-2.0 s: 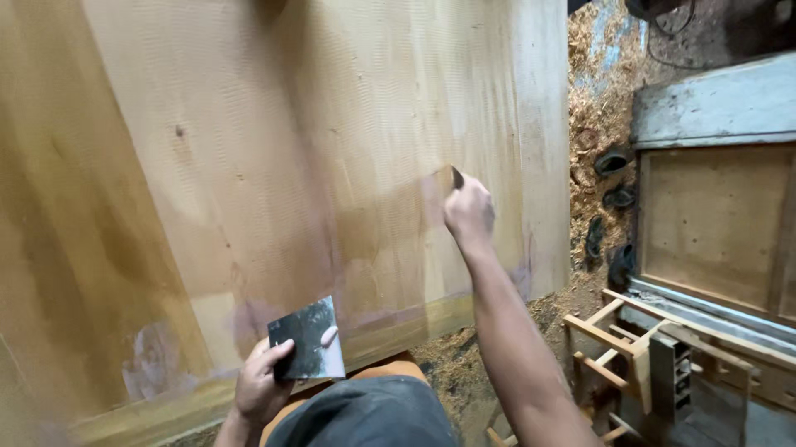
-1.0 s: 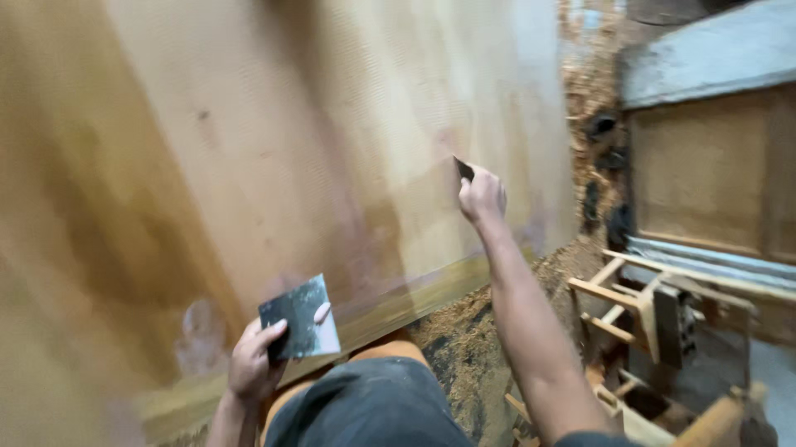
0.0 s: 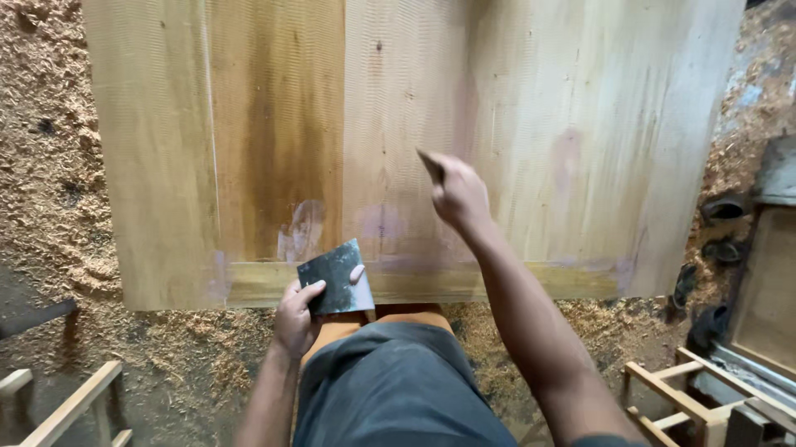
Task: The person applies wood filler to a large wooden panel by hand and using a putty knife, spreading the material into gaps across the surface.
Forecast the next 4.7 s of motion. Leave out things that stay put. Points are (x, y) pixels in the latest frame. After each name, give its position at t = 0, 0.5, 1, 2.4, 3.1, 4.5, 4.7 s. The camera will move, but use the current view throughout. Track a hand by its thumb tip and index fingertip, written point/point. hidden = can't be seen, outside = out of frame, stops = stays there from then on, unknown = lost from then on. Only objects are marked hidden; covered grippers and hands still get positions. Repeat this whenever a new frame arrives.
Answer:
square metal plate with filler: (336, 279) (291, 254) (237, 203) (289, 181) (283, 147) (249, 190) (236, 189)
thin metal putty scraper: (430, 165) (379, 136) (351, 114) (368, 68) (377, 16) (364, 57) (320, 113)
left hand: (318, 283)/(329, 273) (271, 257)/(285, 245) (216, 202)/(231, 197) (270, 180)/(285, 176) (262, 148)/(277, 148) (229, 190)/(240, 187) (216, 191)/(228, 189)
right hand: (438, 168)/(424, 150) (396, 156)/(381, 131) (358, 119)/(345, 104) (372, 88)/(361, 64) (383, 28)/(371, 13) (374, 74)/(366, 59) (334, 116)/(328, 105)

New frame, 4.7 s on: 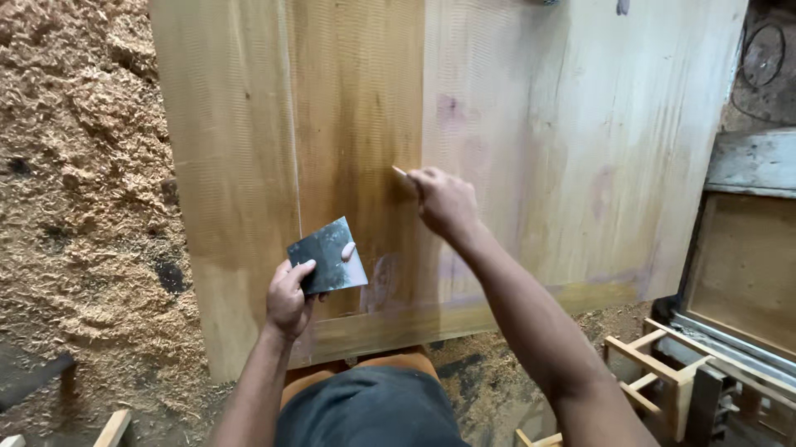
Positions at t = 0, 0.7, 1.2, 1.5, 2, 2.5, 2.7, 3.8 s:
square metal plate with filler: (327, 258) (302, 283) (330, 298) (362, 350) outside (229, 381) (216, 305) (191, 230)
thin metal putty scraper: (405, 179) (373, 187) (374, 331) (375, 420) outside outside (183, 428) (267, 286)
left hand: (309, 263)/(319, 259) (284, 286)/(295, 285) (315, 300)/(324, 297) (345, 347)/(354, 347) outside (219, 374)/(235, 374) (206, 299)/(218, 297) (169, 221)/(189, 220)
right hand: (422, 183)/(411, 170) (380, 202)/(372, 179) (379, 349)/(382, 322) (378, 422)/(384, 401) outside outside (210, 442)/(194, 407) (265, 304)/(282, 275)

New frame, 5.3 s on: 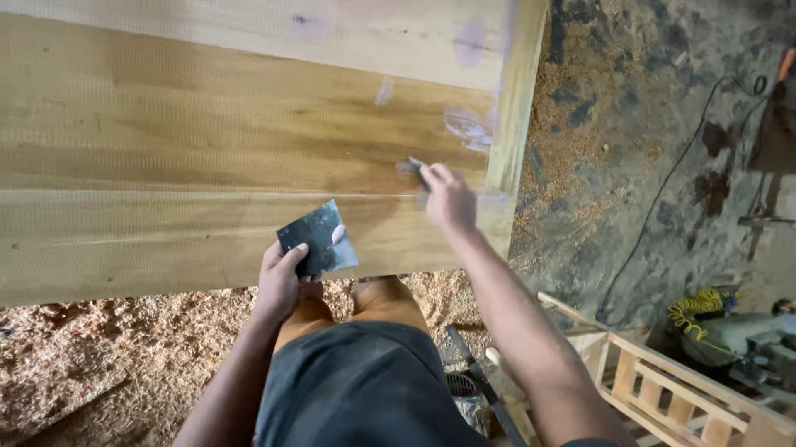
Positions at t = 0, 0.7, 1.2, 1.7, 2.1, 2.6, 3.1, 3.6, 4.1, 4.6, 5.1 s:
square metal plate with filler: (317, 241) (332, 232) (345, 241) (302, 258) (254, 255) (209, 274) (173, 247) (205, 203) outside outside outside
thin metal putty scraper: (419, 173) (372, 153) (409, 193) (332, 172) (317, 225) (249, 221) (174, 250) (199, 206) (120, 53) (4, 25) outside
left hand: (303, 244)/(312, 238) (319, 241)/(324, 238) (331, 245)/(339, 241) (288, 267)/(293, 256) (243, 267)/(251, 255) (195, 281)/(206, 278) (158, 258)/(170, 258) (191, 205)/(206, 200) outside outside outside
right hand: (433, 184)/(420, 164) (379, 176)/(376, 154) (425, 195)/(411, 178) (347, 178)/(330, 162) (341, 229)/(313, 213) (257, 229)/(244, 211) (187, 258)/(156, 238) (232, 211)/(187, 194) (139, 58)/(103, 43) (35, 21)/(1, 12) (89, 6)/outside

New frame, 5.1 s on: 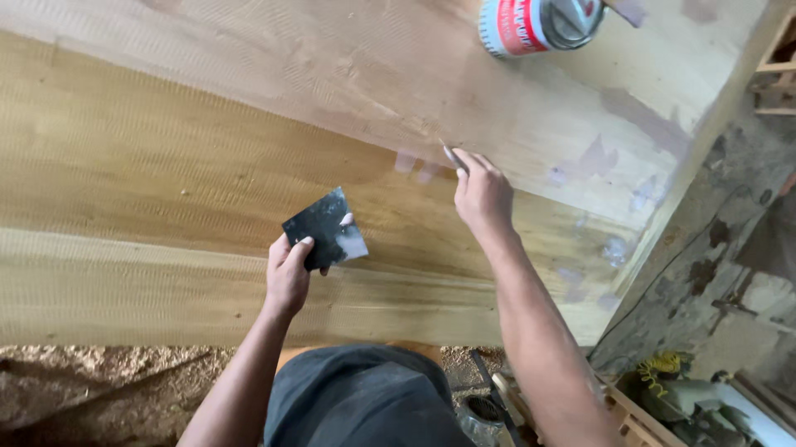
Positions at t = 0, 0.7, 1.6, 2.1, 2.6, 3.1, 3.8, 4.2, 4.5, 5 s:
square metal plate with filler: (326, 232) (279, 242) (297, 239) (315, 235) (328, 228) (311, 227) (308, 237) (304, 236) (291, 241) (287, 252)
thin metal putty scraper: (454, 158) (298, 162) (370, 112) (417, 139) (404, 112) (416, 106) (421, 143) (354, 75) (366, 121) (337, 115)
left hand: (310, 239)/(320, 237) (261, 255)/(269, 244) (277, 251)/(286, 242) (294, 245)/(302, 233) (308, 239)/(317, 228) (292, 241)/(301, 228) (285, 244)/(297, 231) (281, 248)/(292, 236) (272, 255)/(280, 244) (270, 269)/(281, 255)
right hand: (460, 170)/(451, 155) (308, 175)/(289, 144) (384, 129)/(375, 104) (426, 146)/(418, 122) (415, 130)/(412, 109) (418, 126)/(412, 114) (429, 151)/(421, 132) (367, 91)/(361, 80) (372, 138)/(359, 102) (360, 116)/(346, 98)

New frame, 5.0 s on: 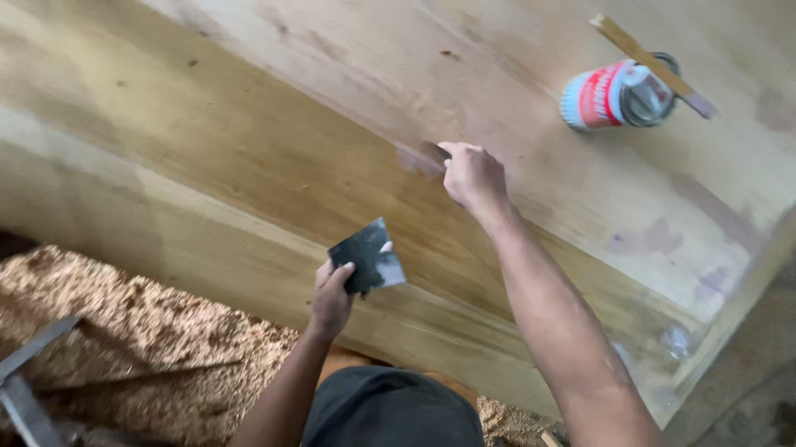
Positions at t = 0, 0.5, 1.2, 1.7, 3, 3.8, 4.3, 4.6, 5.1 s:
square metal plate with filler: (367, 257) (376, 318) (407, 360) (439, 374) (357, 350) (462, 346) (462, 356) (453, 306) (424, 318)
thin metal putty scraper: (437, 154) (431, 160) (518, 364) (481, 397) (412, 303) (513, 423) (495, 403) (509, 399) (577, 326)
left hand: (350, 268)/(361, 259) (359, 320)/(369, 311) (394, 370)/(402, 358) (428, 372)/(435, 369) (340, 356)/(349, 353) (441, 344)/(449, 340) (453, 354)/(454, 358) (438, 313)/(444, 310) (411, 325)/(416, 317)
right hand: (455, 158)/(447, 142) (438, 165)/(427, 155) (519, 371)/(514, 352) (501, 408)/(473, 393) (419, 312)/(400, 298) (504, 433)/(520, 413) (505, 410)/(492, 388) (513, 401)/(501, 382) (583, 335)/(576, 316)

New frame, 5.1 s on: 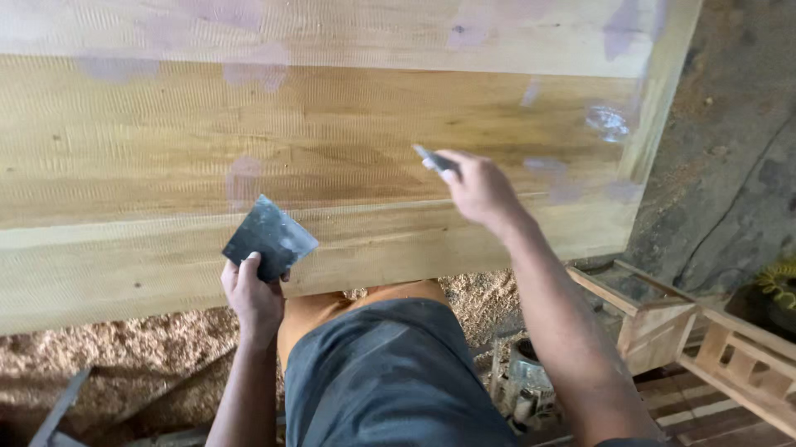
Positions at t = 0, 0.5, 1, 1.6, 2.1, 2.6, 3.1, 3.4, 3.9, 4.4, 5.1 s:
square metal plate with filler: (269, 240) (281, 244) (210, 304) (68, 379) outside outside outside outside outside outside outside
thin metal putty scraper: (437, 161) (377, 184) (292, 196) outside outside outside outside outside outside outside outside
left hand: (254, 254)/(256, 243) (265, 258)/(267, 248) (200, 319)/(204, 305) (63, 399)/(64, 380) outside outside outside outside outside outside outside
right hand: (446, 169)/(432, 151) (396, 192)/(378, 178) (292, 194)/(296, 176) outside outside outside outside outside outside outside outside

